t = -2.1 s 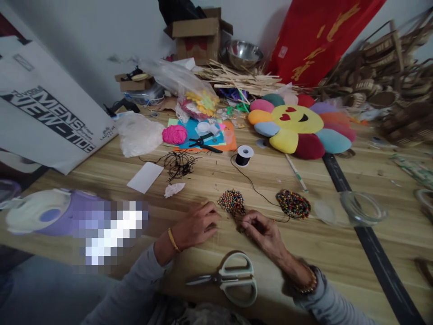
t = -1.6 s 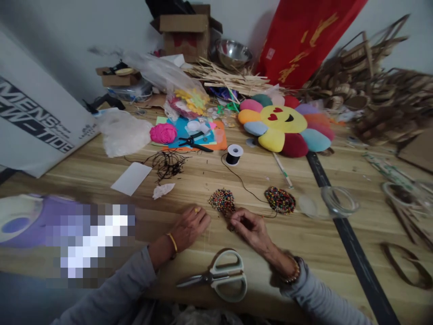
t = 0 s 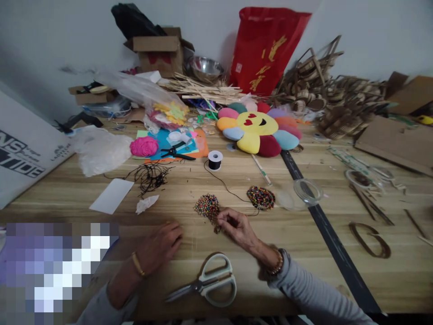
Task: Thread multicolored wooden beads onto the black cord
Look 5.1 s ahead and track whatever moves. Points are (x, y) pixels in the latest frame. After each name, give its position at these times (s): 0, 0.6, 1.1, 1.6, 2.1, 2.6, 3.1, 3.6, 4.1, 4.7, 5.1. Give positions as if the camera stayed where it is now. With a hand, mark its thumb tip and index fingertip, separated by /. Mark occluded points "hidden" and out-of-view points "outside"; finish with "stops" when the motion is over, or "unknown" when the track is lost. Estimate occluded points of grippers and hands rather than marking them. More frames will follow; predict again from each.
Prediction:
multicolored bead strand: (217, 226) (213, 218) (213, 217) (214, 218) stops
left hand: (180, 236)/(180, 244) (212, 214)/(210, 212) (210, 214)/(208, 212) (210, 216)/(209, 213) (210, 216)/(209, 214) (211, 217)/(210, 215) (211, 216)/(210, 215) (212, 218)/(210, 216) (213, 221)/(208, 219) (212, 220)/(209, 222) (210, 217)/(208, 218)

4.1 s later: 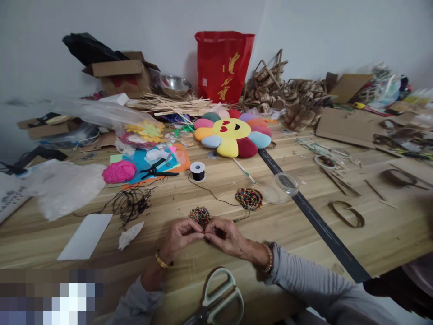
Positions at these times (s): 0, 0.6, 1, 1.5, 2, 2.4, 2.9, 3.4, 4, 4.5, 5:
multicolored bead strand: (206, 237) (205, 240) (205, 236) (215, 238) (215, 242) (213, 239) (213, 242) (215, 243) (216, 243) (215, 242) (214, 246)
left hand: (206, 236)/(201, 236) (205, 236)/(202, 239) (202, 233)/(200, 234) (206, 238)/(208, 242) (205, 234)/(206, 239) (202, 232)/(202, 232) (204, 234)/(204, 233) (205, 233)/(205, 234) (207, 236)/(207, 236) (206, 235)/(202, 238) (208, 237)/(204, 240)
right hand: (206, 236)/(208, 238) (205, 240)/(207, 239) (207, 237)/(207, 238) (217, 235)/(216, 234) (213, 235)/(213, 236) (211, 232)/(213, 235) (209, 237)/(214, 239) (209, 238)/(213, 239) (208, 239)/(212, 240) (210, 234)/(212, 236) (209, 240)/(210, 236)

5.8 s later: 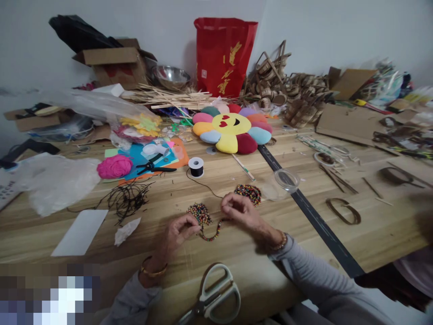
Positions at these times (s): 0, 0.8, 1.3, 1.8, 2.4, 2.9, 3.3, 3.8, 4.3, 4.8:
multicolored bead strand: (212, 237) (215, 227) (207, 231) (212, 236) (213, 235) (210, 235) (206, 242) (203, 247) (202, 249) (202, 252)
black cord: (212, 192) (217, 193) (219, 193) (206, 193) (200, 198) stops
left hand: (200, 227)/(196, 232) (195, 217)/(191, 223) (198, 221)/(196, 226) (210, 224)/(207, 230) (213, 230)/(212, 228) (211, 229)/(209, 233) (212, 230)/(208, 233) (210, 232)/(206, 236) (213, 235)/(207, 238) (216, 236)/(213, 238)

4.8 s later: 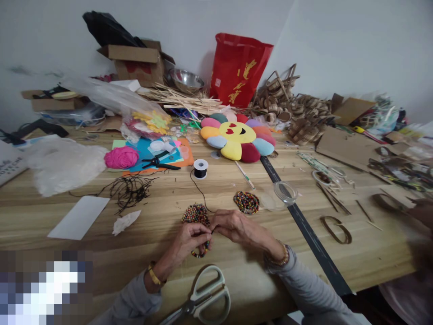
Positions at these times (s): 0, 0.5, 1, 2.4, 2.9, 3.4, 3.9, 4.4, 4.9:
left hand: (215, 236)/(211, 238) (212, 229)/(205, 234) (210, 228)/(205, 232) (211, 238)/(211, 235) (206, 234)/(210, 232) (207, 245)/(195, 258) (202, 242)/(201, 246) (203, 241)/(205, 244) (203, 241)/(206, 244)
right hand: (215, 231)/(210, 237) (215, 225)/(209, 220) (213, 227)/(204, 223) (214, 232)/(213, 235) (218, 230)/(219, 232) (215, 237)/(214, 240) stops

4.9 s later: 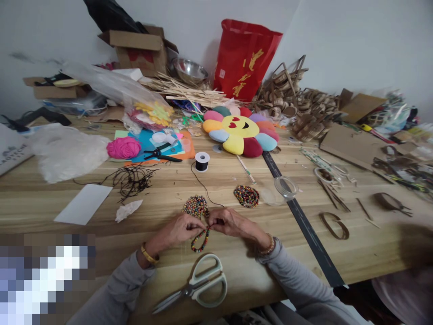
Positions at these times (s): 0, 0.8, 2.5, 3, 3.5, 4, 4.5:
left hand: (202, 231)/(205, 234) (199, 234)/(203, 237) (196, 236)/(201, 240) (192, 237)/(198, 241) (192, 238)/(197, 242) (192, 239)/(197, 242) (190, 242)/(196, 241)

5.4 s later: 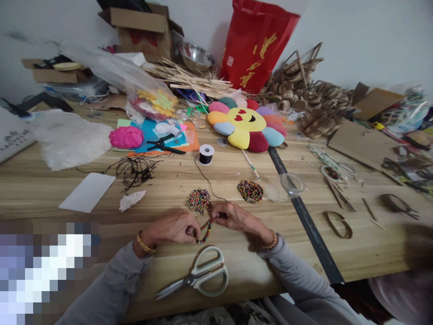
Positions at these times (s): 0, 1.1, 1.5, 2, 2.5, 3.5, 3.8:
multicolored bead strand: (204, 235) (206, 232) (206, 232) (207, 228) (207, 228) stops
left hand: (191, 238)/(199, 243) (198, 241)/(199, 243) (197, 238)/(198, 242) (201, 236)/(202, 239) (198, 234)/(200, 239) (204, 232)/(202, 235) (204, 234)/(203, 234)

